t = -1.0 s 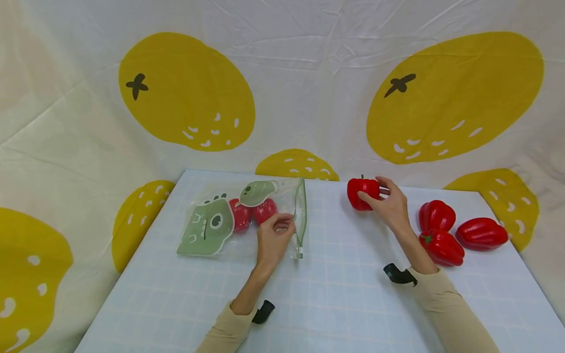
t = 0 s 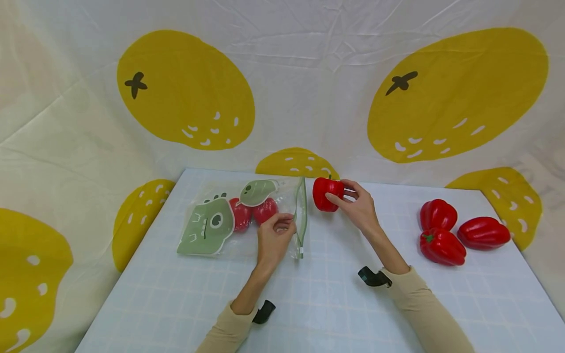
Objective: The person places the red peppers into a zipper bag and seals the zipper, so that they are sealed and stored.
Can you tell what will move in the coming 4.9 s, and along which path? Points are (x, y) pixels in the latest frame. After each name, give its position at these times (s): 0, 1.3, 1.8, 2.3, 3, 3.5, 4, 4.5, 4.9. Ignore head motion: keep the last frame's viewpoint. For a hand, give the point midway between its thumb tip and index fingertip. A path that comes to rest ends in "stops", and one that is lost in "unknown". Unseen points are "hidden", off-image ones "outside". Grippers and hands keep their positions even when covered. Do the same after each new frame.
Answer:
red bell pepper: (328, 194) (297, 204) (291, 207) (286, 208) (278, 208) (273, 210) (267, 211) stops
red bell pepper: (264, 210) (264, 210) (264, 210) (261, 212) (255, 215) (248, 216) (243, 217) stops
right hand: (336, 189) (303, 198) (297, 201) (296, 203) (293, 207) (291, 210) (285, 206) unknown

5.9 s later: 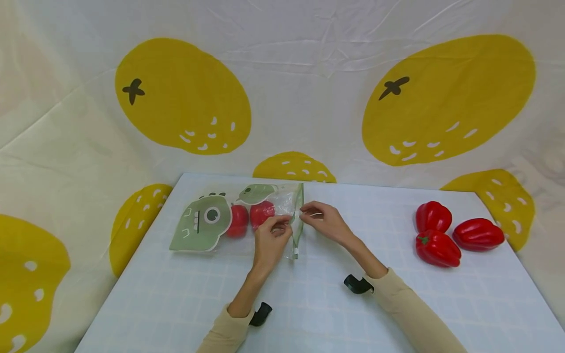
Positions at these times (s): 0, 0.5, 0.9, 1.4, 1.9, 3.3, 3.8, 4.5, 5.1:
red bell pepper: (438, 249) (438, 249) (438, 249) (438, 249) (438, 249) (438, 249) (435, 248) (425, 245) (402, 236)
right hand: (300, 215) (317, 217) (331, 217) (349, 220) (368, 226) (421, 249) (429, 253) (426, 244) (408, 232)

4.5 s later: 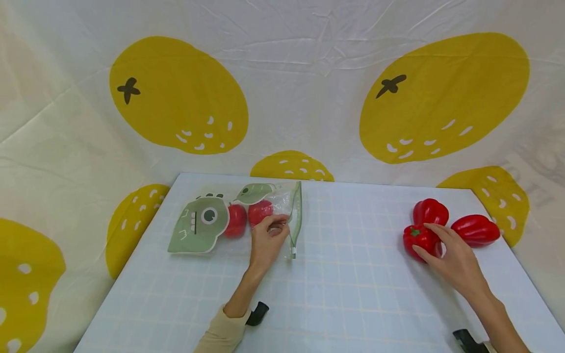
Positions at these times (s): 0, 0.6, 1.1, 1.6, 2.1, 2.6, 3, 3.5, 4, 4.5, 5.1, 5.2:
red bell pepper: (423, 242) (401, 233) (386, 225) (370, 218) (354, 212) (339, 207) (326, 204) (309, 204) (299, 208) (290, 208) (286, 205) (285, 205)
right hand: (423, 242) (406, 229) (394, 219) (380, 212) (363, 205) (349, 199) (334, 196) (317, 196) (305, 200) (296, 201) (290, 201) (289, 201)

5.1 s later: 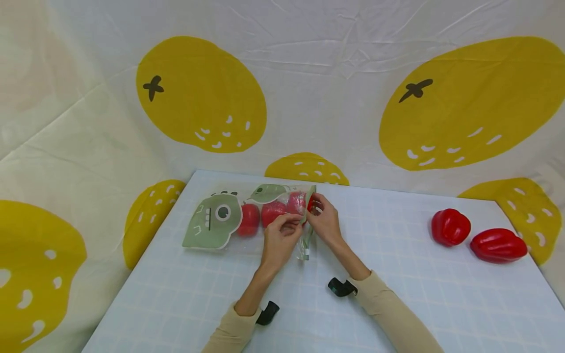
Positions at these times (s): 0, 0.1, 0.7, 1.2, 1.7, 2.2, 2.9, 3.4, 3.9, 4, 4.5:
red bell pepper: (274, 215) (274, 215) (269, 218) (265, 221) (263, 224) (263, 225) hidden hidden (260, 237) stops
red bell pepper: (300, 207) (300, 207) (295, 206) (291, 207) (292, 209) (287, 207) hidden hidden (269, 208) stops
red bell pepper: (248, 220) (248, 220) (244, 221) (240, 223) (239, 224) (240, 224) hidden hidden (237, 232) stops

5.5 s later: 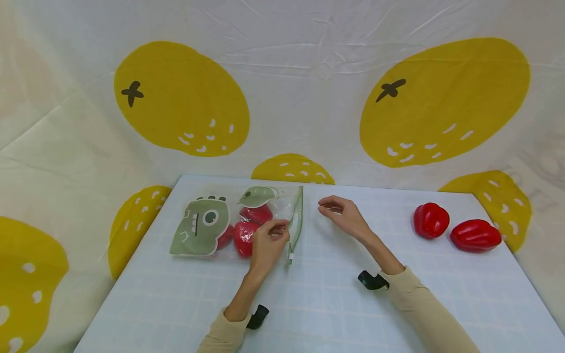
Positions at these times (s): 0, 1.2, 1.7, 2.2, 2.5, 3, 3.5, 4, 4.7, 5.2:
red bell pepper: (431, 221) (431, 221) (431, 221) (431, 221) (431, 221) (430, 220) (426, 219) (412, 213) (386, 207) (367, 205)
right hand: (319, 208) (372, 201) (400, 199) (425, 201) (431, 205) (432, 209) (432, 211) (424, 205) (399, 198) (380, 197)

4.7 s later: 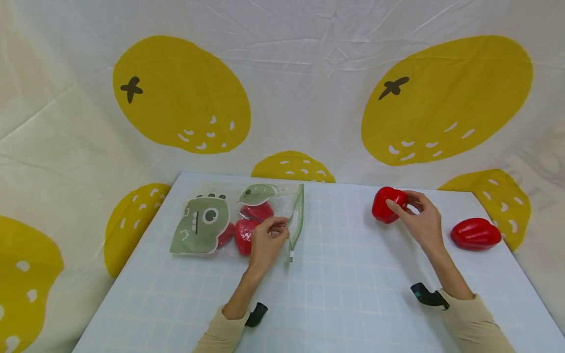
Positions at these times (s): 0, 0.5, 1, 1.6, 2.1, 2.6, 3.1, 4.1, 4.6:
red bell pepper: (258, 210) (258, 210) (258, 210) (258, 210) (258, 210) (258, 210) (258, 210) (252, 205) (248, 203)
red bell pepper: (389, 205) (371, 203) (350, 203) (327, 205) (311, 208) (301, 209) (291, 211) (276, 210) (270, 210)
right hand: (401, 197) (381, 195) (359, 196) (334, 197) (318, 200) (306, 201) (296, 204) (285, 208) (281, 208)

